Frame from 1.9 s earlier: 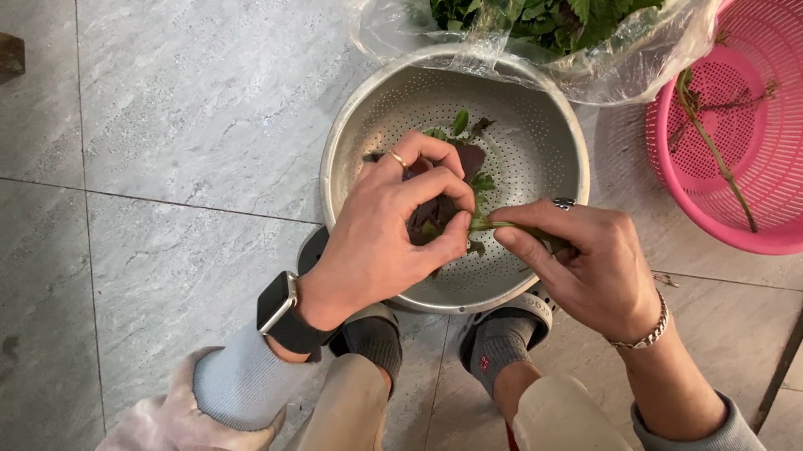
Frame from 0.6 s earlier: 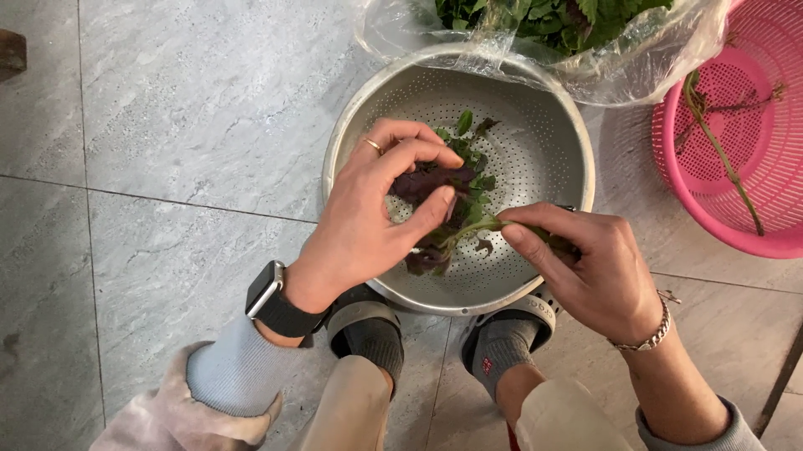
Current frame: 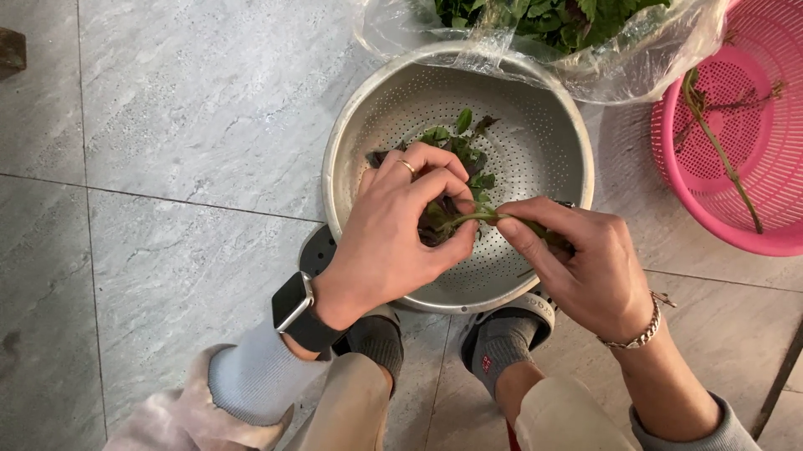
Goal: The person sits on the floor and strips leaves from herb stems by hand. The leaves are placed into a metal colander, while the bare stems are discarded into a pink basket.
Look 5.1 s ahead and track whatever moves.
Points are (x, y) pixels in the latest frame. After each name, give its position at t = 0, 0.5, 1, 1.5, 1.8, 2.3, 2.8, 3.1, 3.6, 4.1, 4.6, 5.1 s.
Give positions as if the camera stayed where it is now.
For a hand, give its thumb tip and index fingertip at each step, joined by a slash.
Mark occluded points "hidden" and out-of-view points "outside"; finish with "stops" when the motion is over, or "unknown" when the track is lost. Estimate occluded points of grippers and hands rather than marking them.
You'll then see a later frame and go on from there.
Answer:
long herb stem: (492, 218) (486, 219) (490, 213) (499, 198) (501, 214) (506, 217) (497, 235) (497, 240) (495, 238) (495, 236) stops
left hand: (473, 226)/(462, 215) (460, 222)/(458, 213) (454, 216)/(452, 199) (454, 214)/(457, 186) (465, 223)/(464, 208) (468, 203)/(462, 188) (472, 208)/(473, 198) (475, 218)/(471, 209) (473, 216)/(472, 213) (461, 200)/(459, 187) (453, 197)/(460, 187) (455, 215)/(448, 207)
right hand: (504, 230)/(497, 222) (497, 233)/(492, 225) (501, 230)/(496, 230) (515, 216)/(497, 210) (530, 206)/(531, 262) (517, 219)/(501, 221) (506, 230)/(492, 230) (500, 235)/(489, 234) (498, 234)/(488, 234) (501, 233)/(488, 236) (516, 228)/(500, 231) (515, 228)/(494, 233)

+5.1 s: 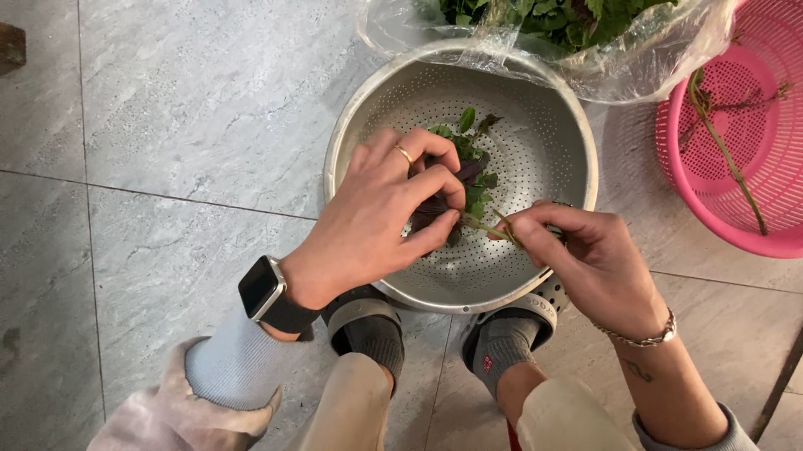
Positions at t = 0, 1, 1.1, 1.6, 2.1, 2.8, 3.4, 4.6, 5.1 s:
long herb stem: (501, 231) (504, 224) (504, 226) (503, 228) (502, 227) (505, 224) (505, 222) outside (747, 143)
left hand: (458, 213)/(451, 206) (467, 192)/(470, 190) (456, 181)/(459, 182) (474, 229)/(477, 226) (469, 224)/(468, 223) (448, 197)/(453, 201) (465, 220)/(465, 220) (437, 195)/(447, 172) (437, 206)/(454, 195)
right hand: (518, 227)/(496, 232) (501, 236)/(496, 227) (501, 239)/(498, 230) (506, 243)/(498, 230) (502, 242)/(495, 232) (507, 239)/(501, 233) (509, 235)/(503, 230) outside (800, 21)/(789, 25)

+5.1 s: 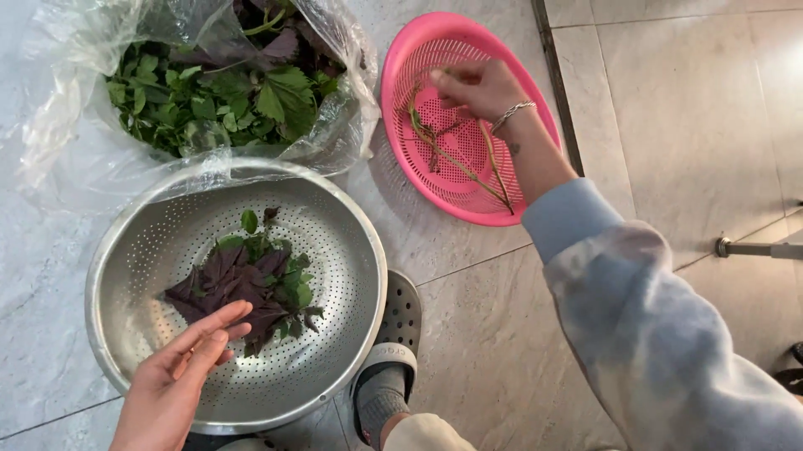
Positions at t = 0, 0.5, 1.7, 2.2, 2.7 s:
small purple-leaved herb sprig: hidden hidden (172, 180) (199, 314) (252, 287)
left hand: (221, 330)/(246, 305) (254, 333)/(263, 364) (139, 309)/(182, 318) (184, 351)/(191, 328) (188, 330)/(184, 329)
right hand: (429, 78)/(434, 78) (334, 58)/(341, 56) (195, 129)/(197, 123) (229, 292)/(225, 284) (256, 297)/(250, 289)

